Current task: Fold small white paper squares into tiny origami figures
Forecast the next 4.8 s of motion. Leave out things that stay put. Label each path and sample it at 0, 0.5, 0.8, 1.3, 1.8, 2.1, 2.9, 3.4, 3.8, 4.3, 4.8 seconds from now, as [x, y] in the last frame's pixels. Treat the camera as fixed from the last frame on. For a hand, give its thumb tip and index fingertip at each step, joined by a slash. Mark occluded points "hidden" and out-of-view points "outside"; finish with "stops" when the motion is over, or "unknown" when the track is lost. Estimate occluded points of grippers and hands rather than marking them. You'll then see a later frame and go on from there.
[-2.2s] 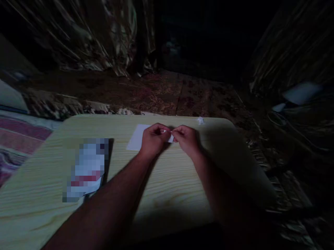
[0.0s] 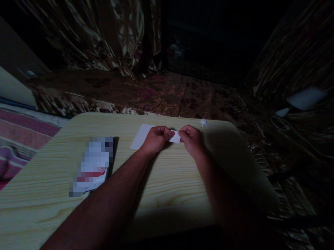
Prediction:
folded white origami paper: [176, 137] [178, 137] [178, 136] [181, 131] [173, 130] [174, 134] [170, 132] [170, 131] [171, 133] stops
left hand: [174, 132]/[171, 138] [178, 136]/[171, 141] [177, 135]/[173, 142] [172, 128]/[167, 140] [171, 130]/[169, 132] [173, 131]/[171, 133] [176, 136]/[174, 138] [175, 136]/[174, 138] [176, 140]/[173, 142] stops
right hand: [180, 132]/[180, 134] [181, 132]/[182, 133] [181, 131]/[182, 134] [186, 128]/[186, 130] [177, 135]/[179, 134] [176, 135]/[178, 134] [176, 133]/[177, 134] [177, 135]/[178, 135] stops

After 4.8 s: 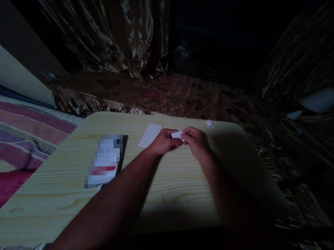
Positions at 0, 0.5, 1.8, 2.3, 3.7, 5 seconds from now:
folded white origami paper: [177, 135] [179, 136] [176, 141] [176, 142] [176, 135] [179, 132]
left hand: [181, 142]/[179, 144] [182, 143]/[182, 144] [179, 135]/[178, 135] [177, 138]/[178, 136] [176, 129]/[176, 127] [180, 133]/[176, 130]
right hand: [181, 136]/[182, 135] [182, 134]/[183, 134] [179, 137]/[180, 138] [179, 138]/[179, 139] [179, 136]/[180, 133] [179, 136]/[185, 127]

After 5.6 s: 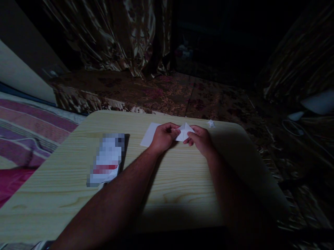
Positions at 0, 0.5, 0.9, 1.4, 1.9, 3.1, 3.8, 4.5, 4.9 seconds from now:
folded white origami paper: [185, 132] [182, 136] [181, 135] [181, 137] [181, 137] [181, 131] [179, 129] stops
left hand: [182, 131]/[180, 130] [178, 131]/[180, 131] [181, 133]/[178, 130] [183, 134]/[182, 133] [182, 134]/[181, 135] [180, 130]/[179, 126] [182, 130]/[178, 133] [177, 127]/[174, 132] [177, 127]/[174, 129]
right hand: [187, 133]/[185, 130] [189, 135]/[186, 133] [187, 132]/[186, 128] [185, 133]/[184, 135] [186, 136]/[185, 136] [184, 134]/[185, 136] [185, 132]/[187, 131] [181, 136]/[183, 126] [182, 137]/[183, 125]

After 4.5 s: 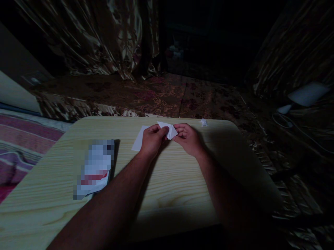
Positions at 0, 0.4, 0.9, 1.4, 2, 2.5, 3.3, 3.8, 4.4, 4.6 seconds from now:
folded white origami paper: [169, 131] [170, 131] [173, 131] [177, 133] [175, 133] [177, 133] [176, 138] [175, 134] [172, 137] [171, 135]
left hand: [168, 129]/[165, 134] [168, 129]/[166, 131] [171, 130]/[168, 129] [173, 134]/[173, 129] [174, 134]/[172, 132] [174, 134]/[173, 133] [173, 134]/[173, 132] [171, 131]/[168, 129] [172, 131]/[171, 134] [172, 130]/[170, 132]
right hand: [173, 138]/[175, 127] [174, 138]/[175, 126] [181, 129]/[182, 136] [182, 129]/[182, 133] [174, 138]/[179, 131] [180, 133]/[178, 126] [182, 135]/[180, 134] [178, 133]/[178, 131] [178, 134]/[177, 136] [178, 135]/[177, 136]

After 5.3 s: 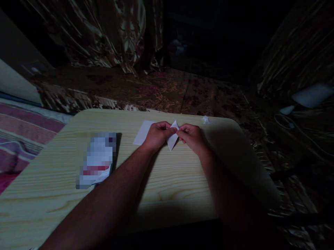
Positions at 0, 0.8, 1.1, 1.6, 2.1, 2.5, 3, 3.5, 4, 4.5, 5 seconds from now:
folded white origami paper: [173, 135] [173, 136] [172, 138] [172, 138] [171, 141] [170, 142] [171, 142] [172, 139] [172, 137] [172, 138] [174, 139]

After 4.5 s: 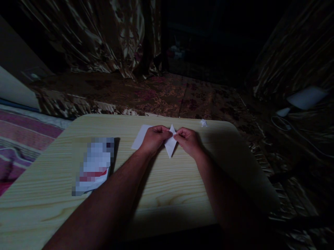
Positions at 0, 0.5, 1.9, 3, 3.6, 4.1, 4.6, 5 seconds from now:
folded white origami paper: [171, 142] [172, 143] [173, 139] [176, 134] stops
left hand: [172, 134]/[170, 133] [172, 134]/[170, 132] [168, 128]/[168, 130] [174, 132]/[172, 132] stops
right hand: [174, 136]/[177, 138] [172, 138]/[175, 139] [175, 135]/[177, 137] [180, 130]/[180, 131] [179, 131]/[179, 133] [179, 131]/[179, 133] [177, 134]/[180, 136] [177, 134]/[178, 136]

